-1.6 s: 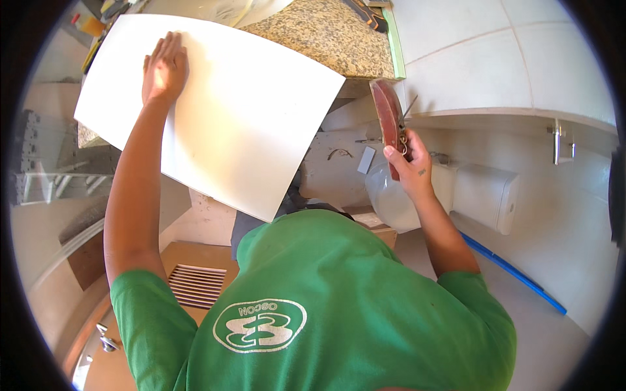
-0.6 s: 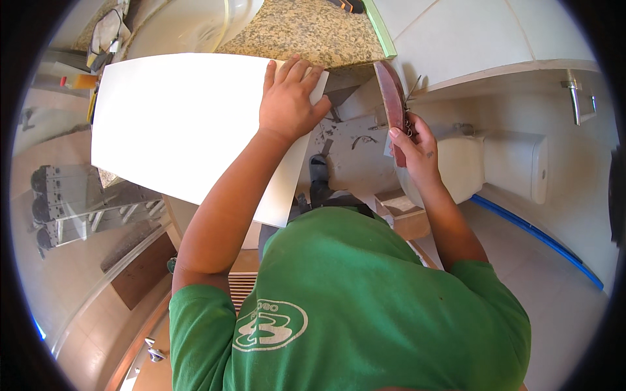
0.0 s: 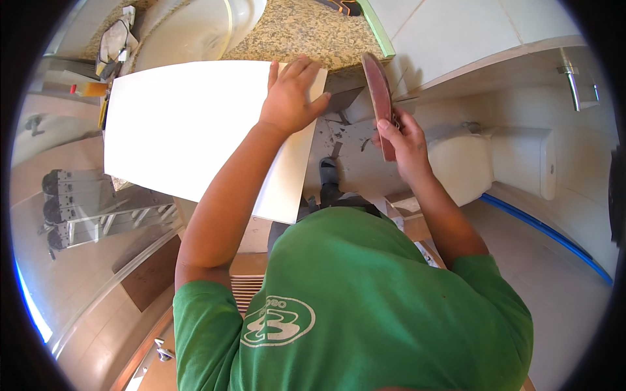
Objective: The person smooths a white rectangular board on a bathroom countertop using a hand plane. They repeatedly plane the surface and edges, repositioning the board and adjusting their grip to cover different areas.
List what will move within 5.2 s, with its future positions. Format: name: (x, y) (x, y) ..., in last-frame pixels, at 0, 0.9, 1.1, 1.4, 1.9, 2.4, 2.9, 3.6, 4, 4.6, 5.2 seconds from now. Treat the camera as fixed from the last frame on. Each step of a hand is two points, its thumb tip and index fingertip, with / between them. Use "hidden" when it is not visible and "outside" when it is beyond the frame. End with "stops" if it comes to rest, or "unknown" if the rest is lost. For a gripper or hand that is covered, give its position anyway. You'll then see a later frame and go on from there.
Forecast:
white rectangular board: (210, 135) (217, 132) (217, 132) (217, 132) (216, 132) (216, 132) (224, 136) (217, 131) (218, 132) (205, 133) (205, 130)
wooden hand plane: (381, 105) (331, 22) (337, 18) (339, 18) (324, 24) (238, 52) (245, 60) (285, 54) (359, 64) (386, 124) (383, 123)
left hand: (321, 94)/(311, 62) (190, 80)/(164, 77) unknown
right hand: (380, 121)/(379, 110) (317, 17)/(319, 17) (329, 12)/(329, 13) (328, 19)/(328, 21) (308, 26)/(315, 25) (251, 69)/(261, 50) (256, 68)/(261, 48) (301, 73)/(305, 47) (363, 82)/(371, 65) (383, 138)/(386, 128) (381, 135)/(382, 127)

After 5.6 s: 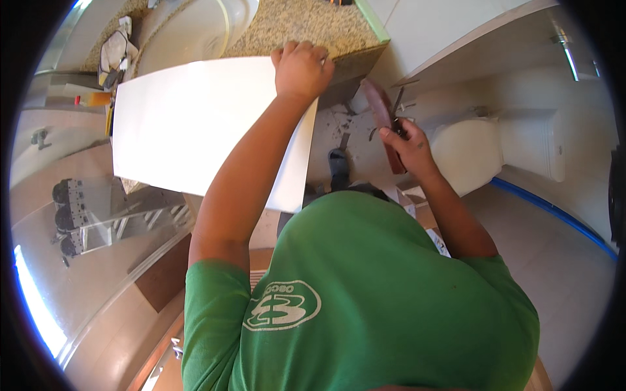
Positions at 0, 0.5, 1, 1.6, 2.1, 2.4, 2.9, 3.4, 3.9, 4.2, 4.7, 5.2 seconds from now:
white rectangular board: (210, 130) (224, 128) (227, 136) (226, 142) (236, 138) (239, 139) (254, 136) (257, 132) (260, 129) (260, 129) (261, 126) (263, 123)
wooden hand plane: (384, 123) (384, 141) (354, 175) (317, 215) (313, 214) (313, 216) (309, 219) (310, 216) (313, 212) (313, 211) (314, 208) (313, 213)
left hand: (328, 60)/(323, 59) (279, 184)/(287, 156) (274, 199)/(296, 175) (270, 190)/(301, 169) (277, 205)/(301, 172) (303, 157)/(326, 127) (332, 134)/(314, 121) (329, 131)/(313, 121) stops
right hand: (382, 132)/(384, 128) (387, 131)/(377, 142) (359, 155)/(349, 168) (321, 196)/(312, 205) (316, 193)/(307, 208) (314, 199)/(305, 207) (312, 205)/(301, 214) (317, 201)/(304, 214) (320, 198)/(304, 212) (317, 197)/(304, 211) (315, 198)/(302, 221) (315, 204)/(302, 228)

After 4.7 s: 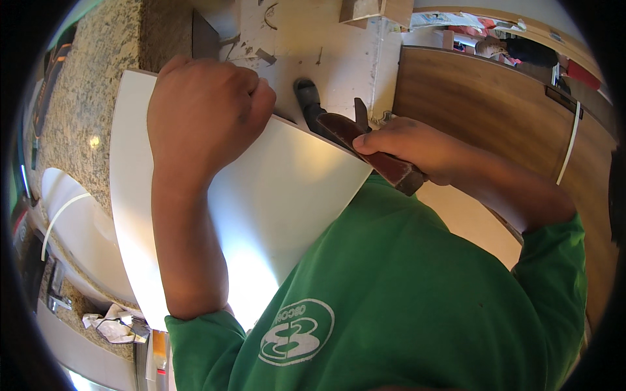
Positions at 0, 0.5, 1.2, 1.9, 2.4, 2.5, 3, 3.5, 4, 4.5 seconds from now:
white rectangular board: (220, 195) (216, 191) (222, 197) (242, 198) (248, 201) (248, 201) (227, 202) (214, 199) stops
wooden hand plane: (370, 151) (374, 153) (393, 140) (395, 148) (401, 142) (390, 155) (378, 158) (376, 151) (382, 154) (396, 134)
left hand: (256, 83)/(236, 99) (258, 83)/(237, 103) (256, 85)/(235, 104) (250, 85)/(230, 108) (249, 83)/(226, 106) (248, 84)/(225, 107) (253, 83)/(230, 100) (257, 76)/(234, 99) stops
right hand: (359, 144)/(378, 173) (364, 146)/(384, 174) (400, 133)/(395, 158) (414, 149)/(391, 176) (405, 129)/(396, 162) (390, 139)/(387, 171) (364, 146)/(378, 172) (359, 135)/(371, 158) (366, 142)/(378, 162) (392, 127)/(386, 145)

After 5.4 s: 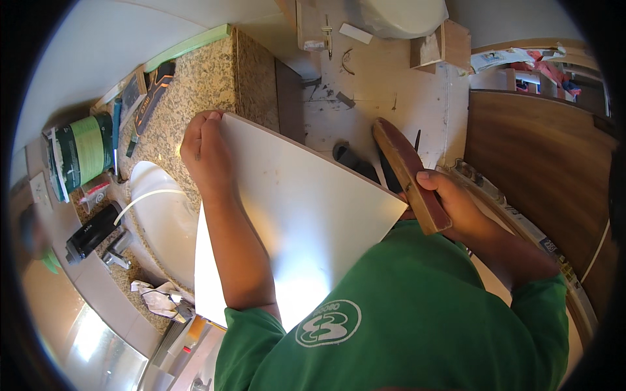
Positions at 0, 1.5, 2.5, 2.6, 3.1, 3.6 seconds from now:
wooden hand plane: (411, 176) (409, 192) (251, 84) (254, 81) (246, 88) (247, 94)
left hand: (210, 117)/(221, 112) (236, 128)/(240, 130) (234, 132)/(239, 137) (234, 132)/(239, 138) (245, 131)/(246, 141) (248, 129)/(248, 141)
right hand: (421, 173)/(404, 183) (422, 194)/(402, 198) (258, 71)/(232, 71) (254, 72)/(230, 72) (253, 91)/(236, 85) (265, 116)/(237, 86)

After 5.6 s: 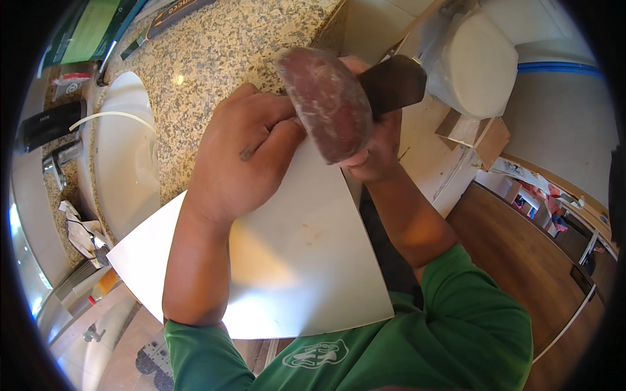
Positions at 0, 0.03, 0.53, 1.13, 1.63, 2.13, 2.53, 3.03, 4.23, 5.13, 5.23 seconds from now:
white rectangular board: (259, 246) (259, 246) (263, 239) (272, 240) (265, 239) (251, 239) (253, 237) (256, 236) (275, 233) stops
wooden hand plane: (331, 103) (337, 101) (328, 99) (354, 86) (320, 109) (349, 106) (344, 108) (341, 120) (366, 90) (324, 110) (347, 119)
left hand: (295, 130)/(302, 132) (295, 129)/(302, 131) (297, 120)/(306, 120) (292, 121)/(284, 132) (298, 121)/(311, 115) (300, 121)/(288, 136) (298, 124)/(285, 139) (300, 124)/(295, 133) (289, 126)/(278, 136) (281, 129)/(274, 138) (283, 128)/(280, 133)
right hand: (329, 167)/(330, 69) (329, 165)/(330, 69) (332, 160)/(328, 68) (356, 136)/(342, 69) (321, 174)/(324, 55) (343, 159)/(329, 67) (332, 166)/(325, 73) (320, 180)/(320, 82) (413, 139)/(339, 71) (331, 129)/(321, 99) (356, 130)/(333, 110)

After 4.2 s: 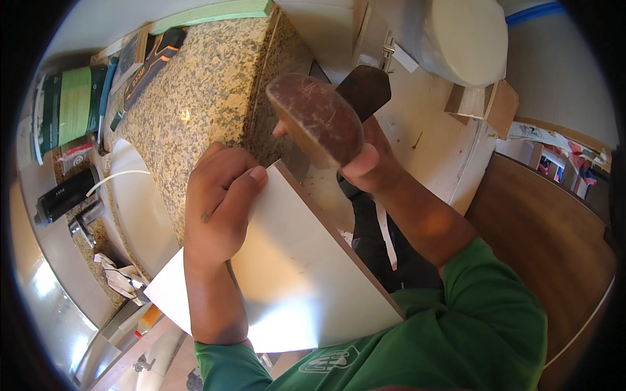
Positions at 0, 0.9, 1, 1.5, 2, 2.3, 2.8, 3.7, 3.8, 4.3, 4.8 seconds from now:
white rectangular board: (266, 274) (264, 275) (267, 273) (277, 276) (276, 275) (275, 275) (273, 288) (241, 283) (242, 274) (229, 285) (230, 278)
wooden hand plane: (319, 119) (301, 139) (330, 138) (353, 153) (345, 154) (347, 158) (379, 171) (411, 277) (409, 259) (410, 226) (466, 226)
left hand: (258, 175)/(253, 183) (253, 178)/(252, 185) (254, 177)/(256, 179) (255, 183)/(273, 158) (260, 183)/(267, 159) (261, 181)/(274, 157) (263, 168)/(275, 155) (266, 164)/(246, 125) (256, 143)/(241, 108) (251, 211)/(215, 187) (239, 213)/(210, 194)
right hand: (370, 167)/(296, 101) (308, 159)/(299, 125) (337, 150)/(318, 131) (355, 148)/(346, 153) (351, 145)/(339, 153) (359, 140)/(336, 155) (400, 130)/(362, 166) (440, 225)/(382, 260) (435, 204)/(377, 242) (434, 173)/(385, 214) (515, 178)/(453, 215)

